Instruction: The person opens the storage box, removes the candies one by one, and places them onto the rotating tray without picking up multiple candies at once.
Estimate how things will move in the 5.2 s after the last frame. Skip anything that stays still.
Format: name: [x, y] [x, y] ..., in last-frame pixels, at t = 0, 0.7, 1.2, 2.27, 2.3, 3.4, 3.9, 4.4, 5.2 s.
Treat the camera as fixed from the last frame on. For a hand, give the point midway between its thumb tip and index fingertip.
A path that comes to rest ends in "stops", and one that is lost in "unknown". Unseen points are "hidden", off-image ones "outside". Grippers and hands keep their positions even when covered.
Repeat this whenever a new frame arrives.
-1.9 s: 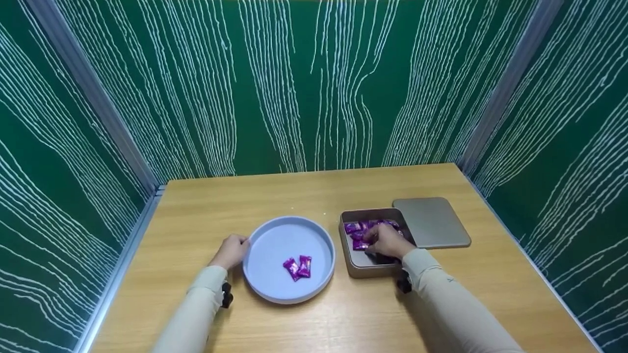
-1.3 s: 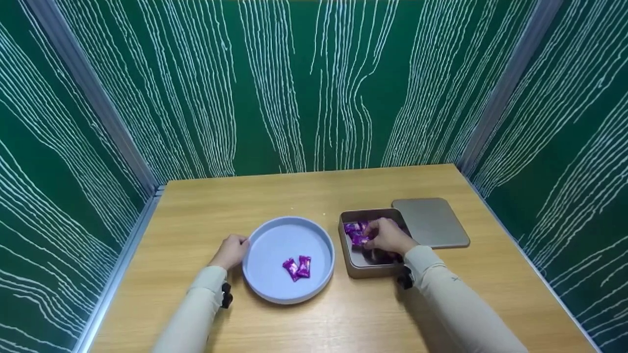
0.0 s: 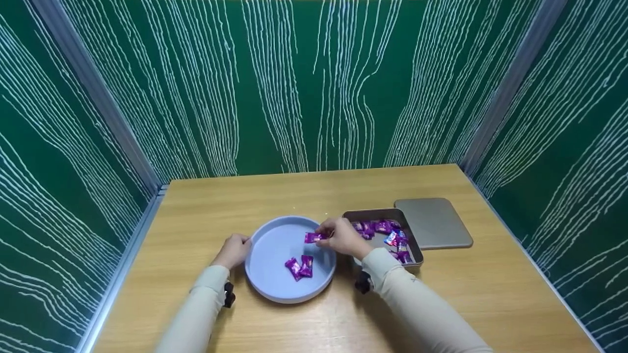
purple wrapped candy: [313, 237] [304, 247] [300, 255] stops
right hand: [328, 238] [319, 247] [316, 253] [331, 233] [333, 232] [370, 230] [372, 236] stops

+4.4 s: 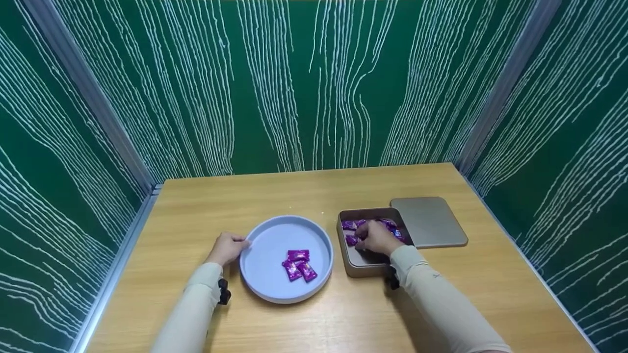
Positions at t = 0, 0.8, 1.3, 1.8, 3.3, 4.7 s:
purple wrapped candy: [351, 240] [353, 238] [354, 229] [348, 223] [302, 247] [299, 255]
right hand: [368, 241] [369, 239] [371, 229] [366, 219] [318, 247] [322, 244]

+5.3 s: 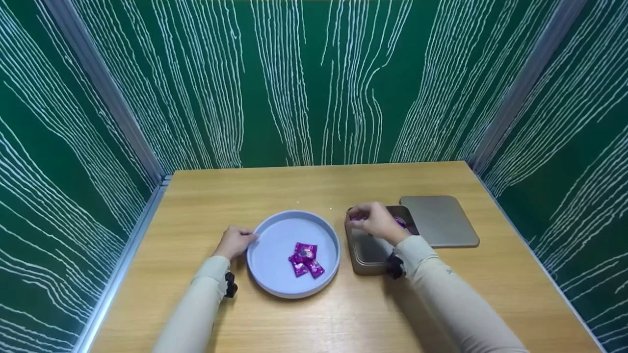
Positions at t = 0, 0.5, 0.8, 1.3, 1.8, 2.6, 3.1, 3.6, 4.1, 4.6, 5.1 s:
purple wrapped candy: [372, 227] [372, 227] [373, 226] [370, 232] [372, 239] [373, 239] [372, 232] [356, 220] [335, 232] [322, 247] [315, 258]
right hand: [362, 218] [379, 219] [383, 222] [382, 229] [383, 236] [384, 239] [385, 228] [368, 220] [345, 228] [332, 243] [325, 253]

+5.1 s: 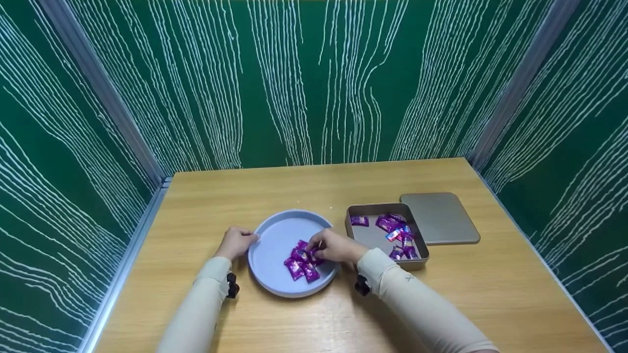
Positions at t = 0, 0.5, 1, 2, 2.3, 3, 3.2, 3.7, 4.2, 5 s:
purple wrapped candy: [360, 221] [360, 221] [360, 221] [360, 221] [358, 221] [357, 225] [359, 229] [361, 236] [364, 236] [350, 216]
right hand: [325, 252] [324, 247] [339, 226] [373, 217] [374, 222] [374, 227] [376, 232] [378, 237] [381, 238] [366, 220]

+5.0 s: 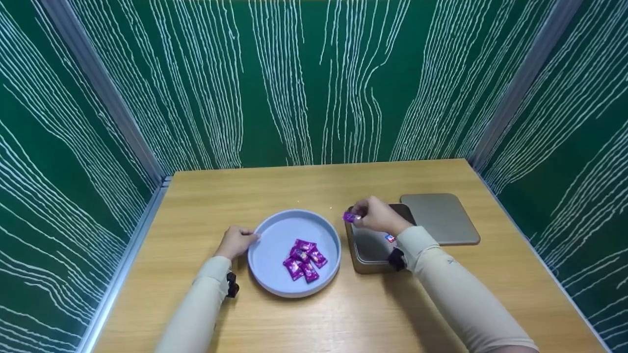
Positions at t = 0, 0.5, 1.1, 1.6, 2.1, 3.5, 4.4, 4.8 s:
purple wrapped candy: [350, 217] [326, 226] [312, 241] [315, 245] [321, 243] stops
purple wrapped candy: [384, 223] [384, 223] [384, 223] [384, 223] [384, 223] [384, 223] [377, 234] [378, 227]
right hand: [366, 220] [343, 227] [330, 241] [326, 245] [334, 231] [394, 223] [391, 234] [389, 227]

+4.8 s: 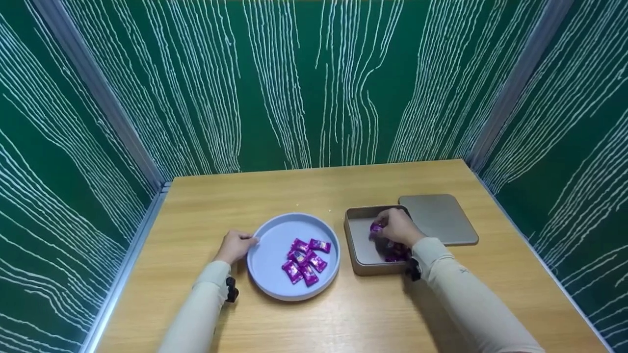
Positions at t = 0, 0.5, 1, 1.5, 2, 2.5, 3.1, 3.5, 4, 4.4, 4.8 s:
purple wrapped candy: [377, 228] [357, 219] [332, 226] [314, 239] [307, 254] stops
right hand: [388, 229] [368, 220] [343, 227] [324, 239] [317, 253] [320, 251] [355, 234] [387, 241] [404, 252] stops

